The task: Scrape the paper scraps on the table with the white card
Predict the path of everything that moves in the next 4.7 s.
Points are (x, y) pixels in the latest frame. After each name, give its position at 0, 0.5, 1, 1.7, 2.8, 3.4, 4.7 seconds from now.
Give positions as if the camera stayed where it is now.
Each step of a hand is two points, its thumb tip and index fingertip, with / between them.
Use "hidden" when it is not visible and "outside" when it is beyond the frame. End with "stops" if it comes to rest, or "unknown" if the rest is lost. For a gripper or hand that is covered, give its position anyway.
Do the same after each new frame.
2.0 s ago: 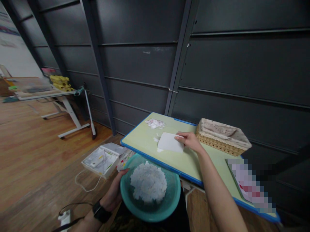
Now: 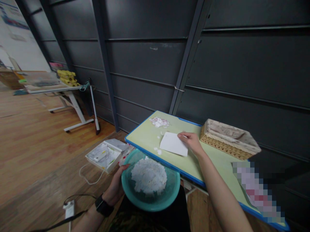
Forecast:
white card: (174, 144) (178, 142) (193, 142) (178, 139) (170, 147) (178, 152) (171, 142)
right hand: (179, 136)/(177, 138) (183, 134)/(180, 136) (198, 134)/(196, 135) (183, 133)/(181, 134) (179, 148)/(176, 144) (187, 152)/(183, 148) (178, 146)/(176, 142)

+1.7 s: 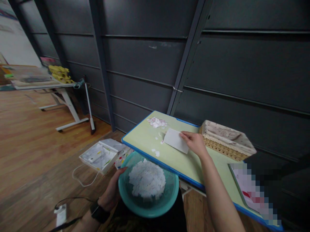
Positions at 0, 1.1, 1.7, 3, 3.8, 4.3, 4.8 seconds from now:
white card: (176, 140) (168, 149) (176, 154) (169, 144) (171, 136) (172, 127) (172, 130)
small white paper scraps: (156, 151) (156, 151) (158, 148) (157, 146) hidden hidden (161, 132)
right hand: (181, 134)/(179, 136) (178, 150)/(174, 146) (185, 154)/(181, 150) (177, 148)/(174, 143) (179, 139)/(176, 136) (177, 125)/(176, 124) (178, 127)/(175, 128)

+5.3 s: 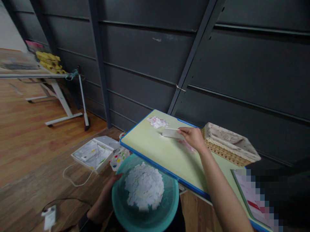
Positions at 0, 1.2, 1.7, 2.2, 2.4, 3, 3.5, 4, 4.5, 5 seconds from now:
white card: (172, 133) (169, 137) (170, 134) (171, 138) (171, 138) (172, 139) (170, 147) (159, 161) (173, 130) (167, 139)
teal plastic basin: (145, 193) (146, 193) (146, 193) (146, 193) (146, 193) (146, 194) (147, 193) (144, 193) (144, 190) (138, 185)
small white paper scraps: (161, 135) (157, 137) (158, 138) (158, 141) (158, 141) (157, 145) (156, 148) hidden hidden hidden
right hand: (179, 131)/(176, 131) (176, 134)/(173, 133) (178, 132)/(175, 131) (178, 136)/(175, 135) (179, 136)/(176, 136) (180, 137)/(177, 136) (177, 147)/(173, 146) (173, 171)/(164, 166) (180, 130)/(178, 130) (176, 141)/(171, 140)

